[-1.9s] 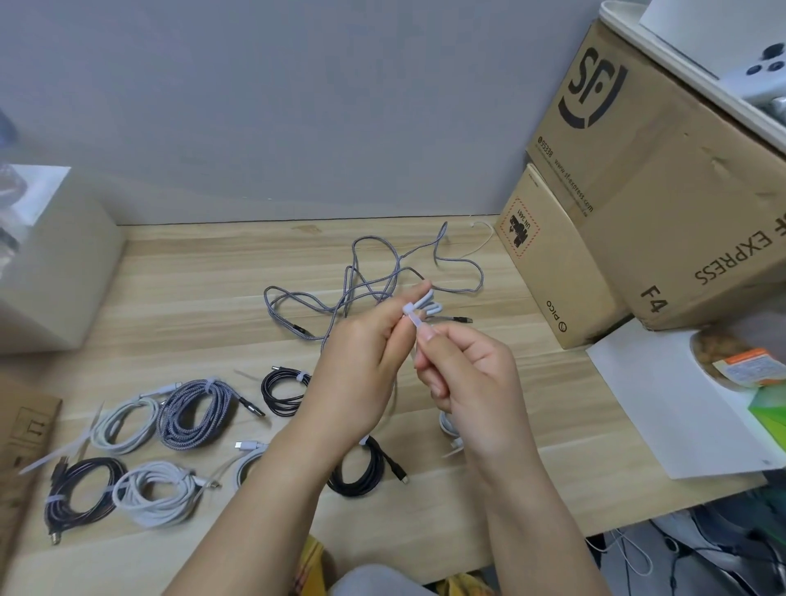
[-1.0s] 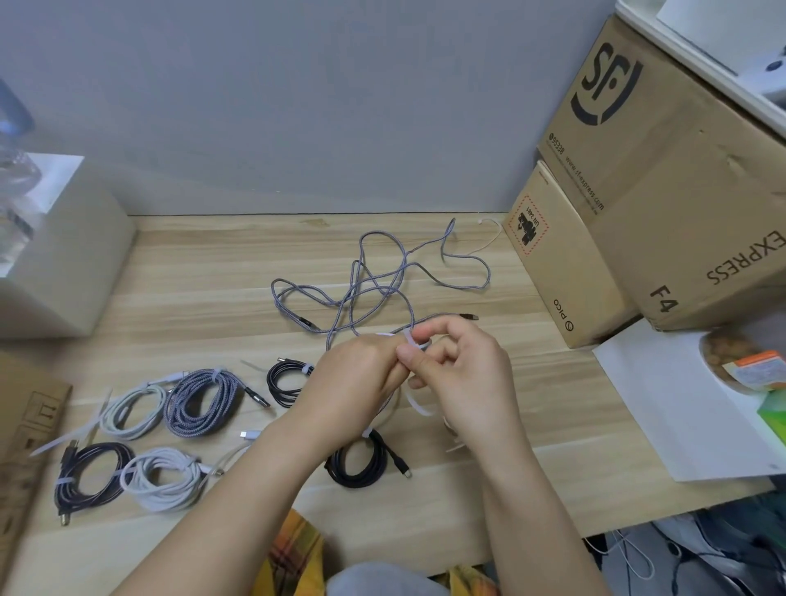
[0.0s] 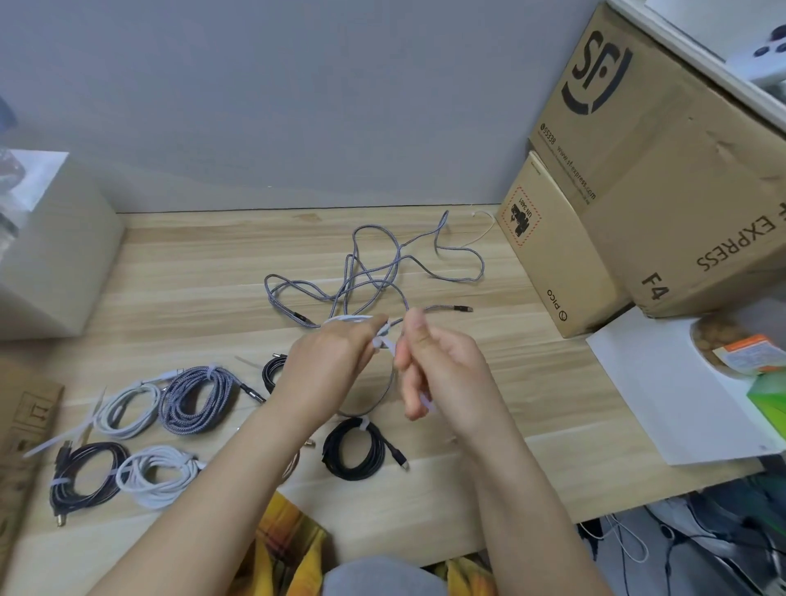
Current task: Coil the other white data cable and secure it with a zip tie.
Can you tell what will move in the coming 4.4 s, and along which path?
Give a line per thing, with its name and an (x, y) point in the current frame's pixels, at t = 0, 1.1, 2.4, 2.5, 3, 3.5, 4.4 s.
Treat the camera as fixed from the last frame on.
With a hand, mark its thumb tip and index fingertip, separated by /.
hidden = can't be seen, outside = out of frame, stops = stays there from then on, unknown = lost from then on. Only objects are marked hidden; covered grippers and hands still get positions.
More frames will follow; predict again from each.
coiled white data cable: (366, 327) (394, 327) (406, 329) (406, 327) (408, 333) (408, 317) (393, 313)
white zip tie: (392, 348) (394, 336) (429, 449) (440, 440) (456, 416) (446, 306) (437, 339)
left hand: (381, 335)/(384, 327) (386, 324)/(392, 315) (415, 324)/(416, 361) (413, 325)/(423, 354) (429, 317)/(433, 358) (412, 311)/(443, 319) (408, 330)/(428, 328)
right hand: (400, 306)/(398, 363) (390, 348)/(397, 365) (391, 326)/(407, 385) (406, 317)/(406, 369) (426, 326)/(467, 310) (473, 293)/(481, 305) (487, 302)/(484, 313)

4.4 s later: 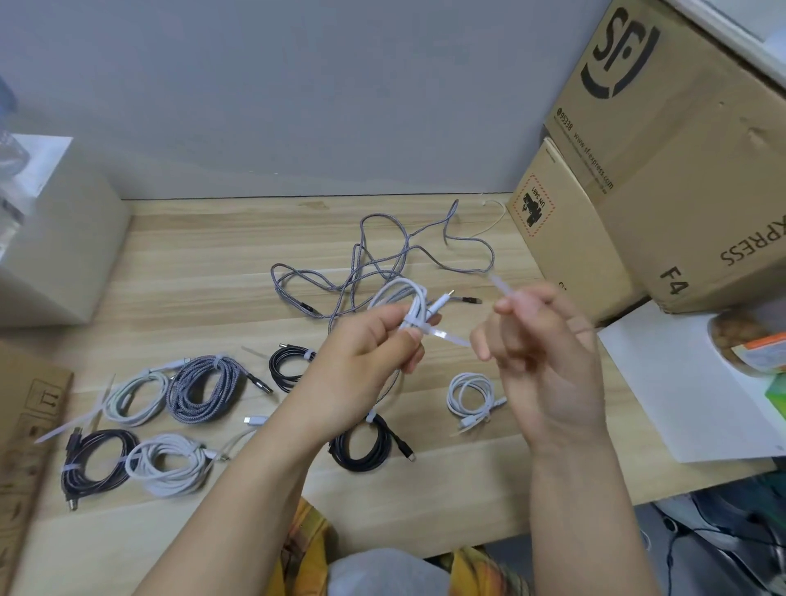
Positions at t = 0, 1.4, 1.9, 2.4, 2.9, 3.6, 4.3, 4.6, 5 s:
coiled white data cable: (403, 307) (419, 328) (415, 335) (412, 334) (404, 328) (394, 363) (413, 396) (422, 411) (441, 378)
white zip tie: (450, 337) (444, 355) (436, 352) (451, 336) (428, 338) (416, 368) (411, 375) (409, 379) (404, 346)
left hand: (417, 324)/(439, 323) (430, 364)/(430, 346) (437, 367)/(426, 357) (434, 370)/(434, 349) (416, 366)/(423, 342) (398, 398)/(406, 376) (407, 394)/(417, 391) (436, 427)/(434, 427) (446, 376)/(451, 370)
right hand: (503, 299)/(499, 310) (452, 346)/(467, 361) (434, 351)/(455, 368) (422, 333)/(448, 324) (428, 354)/(443, 331) (388, 371)/(403, 349) (384, 375)/(378, 380) (403, 350)/(406, 337) (428, 369)/(437, 357)

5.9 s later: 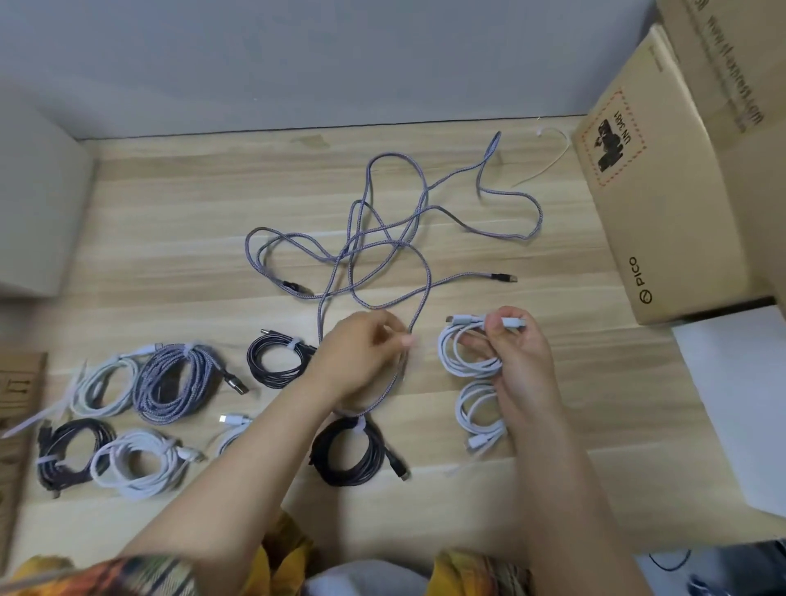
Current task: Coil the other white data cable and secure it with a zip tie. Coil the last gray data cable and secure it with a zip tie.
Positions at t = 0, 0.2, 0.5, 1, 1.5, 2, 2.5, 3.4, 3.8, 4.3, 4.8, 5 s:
coiled white data cable: (470, 345) (457, 342) (398, 340) stops
white zip tie: (365, 378) (364, 374) (364, 369) (358, 360) stops
gray braided data cable: (381, 234) (379, 232) (361, 218) (388, 214) (362, 203) (358, 187) (366, 184) (341, 235) (346, 231) (337, 250) (339, 226) (345, 225)
left hand: (408, 332)/(402, 328) (389, 338)/(390, 309) (342, 256)/(345, 238) (328, 237)/(348, 220) (72, 132)/(54, 113) (66, 159)/(25, 135) (274, 192)/(284, 202) (262, 107)/(281, 162) (266, 128)/(269, 209) (140, 6)/outside (160, 49)/(143, 13) outside
right hand: (485, 311)/(492, 316) (466, 309)/(473, 310) (393, 314)/(401, 313) (381, 205)/(425, 141) outside/(475, 34) (493, 18)/(497, 34) outside (266, 191)/(287, 166) (312, 111)/(322, 122) (282, 184)/(284, 209) (370, 127)/(367, 163) (359, 122)/(368, 165)

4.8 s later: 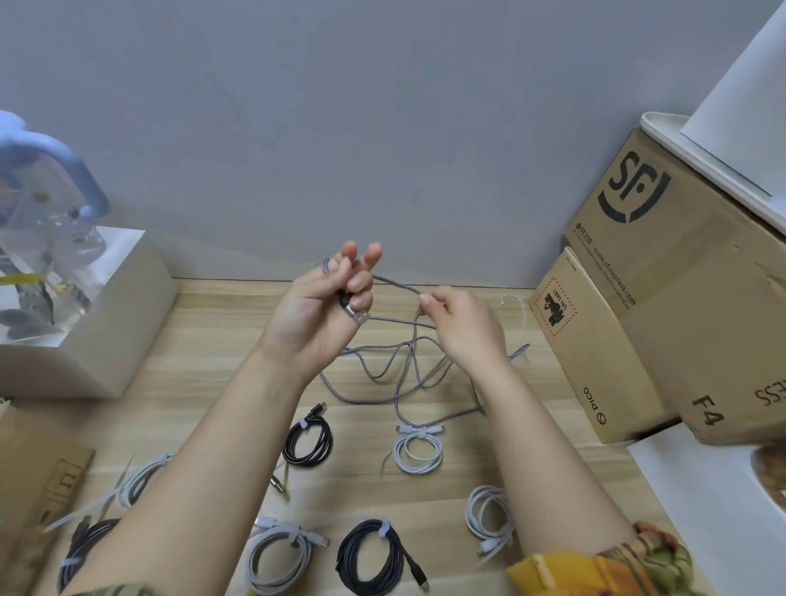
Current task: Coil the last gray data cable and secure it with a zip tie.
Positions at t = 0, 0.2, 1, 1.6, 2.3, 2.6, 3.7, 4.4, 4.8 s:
gray braided data cable: (395, 347) (398, 346) (404, 353) (383, 346) (405, 350) (409, 348) (410, 357) (380, 327) (397, 334)
left hand: (357, 258)/(360, 247) (328, 231)/(364, 236) (399, 297)/(406, 325) (369, 209)/(376, 180) (385, 248)/(405, 297) (379, 222)/(405, 224) (390, 285)/(385, 341) (348, 218)/(365, 219) (391, 272)/(375, 323)
right hand: (424, 291)/(418, 310) (419, 289)/(420, 311) (388, 287)/(412, 288) (358, 268)/(364, 300) (383, 256)/(397, 257) (398, 226)/(388, 242) (378, 287)/(389, 294) (370, 306)/(375, 328) (373, 302)/(390, 302)

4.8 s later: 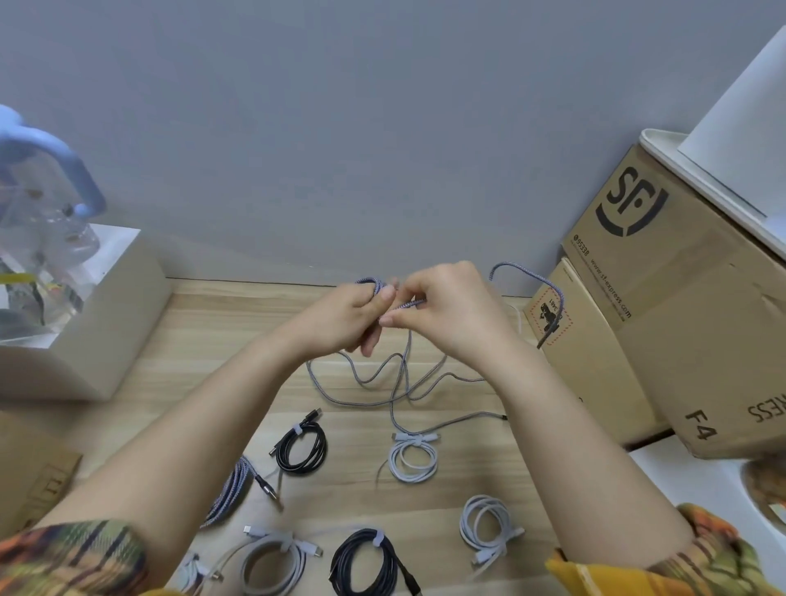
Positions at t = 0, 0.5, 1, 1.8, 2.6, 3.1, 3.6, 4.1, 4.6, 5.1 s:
gray braided data cable: (399, 344) (383, 270) (365, 292) (377, 293) (355, 278) (388, 318) (377, 244) (339, 252) (389, 288) (374, 243)
left hand: (394, 282)/(377, 333) (356, 208)/(413, 214) (364, 244)/(387, 239) (392, 274)/(377, 308) (368, 251)/(384, 275) (426, 312)/(403, 346) (350, 185)/(366, 196) (342, 211)/(356, 224) (417, 281)/(402, 318) (360, 196)/(360, 214)
right hand: (376, 312)/(394, 312) (404, 268)/(393, 284) (375, 331)/(390, 355) (427, 227)/(421, 238) (381, 326)/(381, 331) (414, 275)/(418, 277) (408, 300)/(412, 292) (395, 315)/(399, 320) (445, 261)/(440, 256) (402, 248)/(398, 244)

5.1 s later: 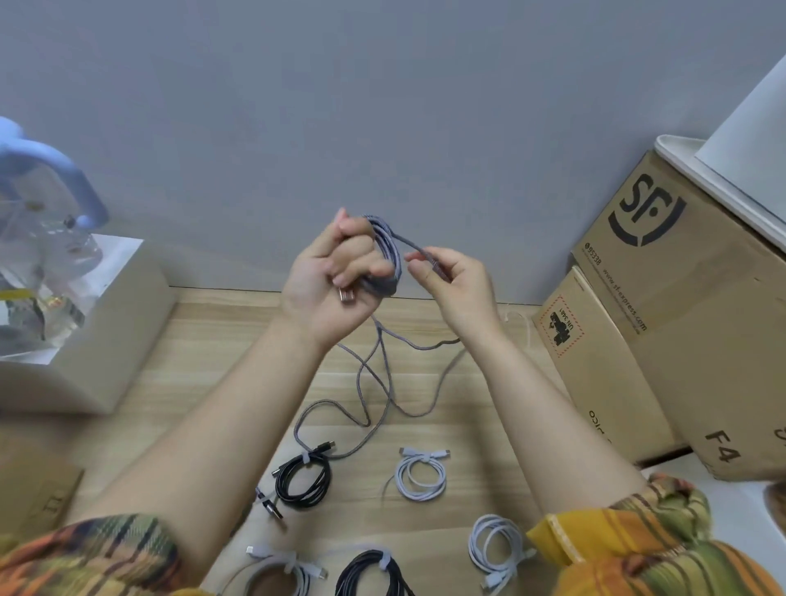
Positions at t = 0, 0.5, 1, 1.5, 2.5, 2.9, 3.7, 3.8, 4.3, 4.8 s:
gray braided data cable: (381, 258) (371, 252) (361, 261) (249, 228) (370, 350) (390, 322) (407, 348) (411, 310) (397, 304) (397, 349)
left hand: (366, 211)/(367, 232) (386, 242)/(396, 217) (380, 272)/(375, 301) (254, 227)/(255, 236) (391, 352)/(373, 371) (378, 261)/(411, 261) (414, 309)/(445, 359) (404, 276)/(440, 301) (422, 288)/(427, 279) (429, 313)/(432, 371)
right hand: (410, 261)/(405, 258) (377, 307)/(370, 309) (417, 268)/(427, 273) (499, 301)/(500, 294) (424, 330)/(394, 310) (406, 350)/(397, 351) (437, 304)/(429, 311) (440, 304)/(426, 318) (403, 359)/(412, 378) (422, 328)/(443, 331)

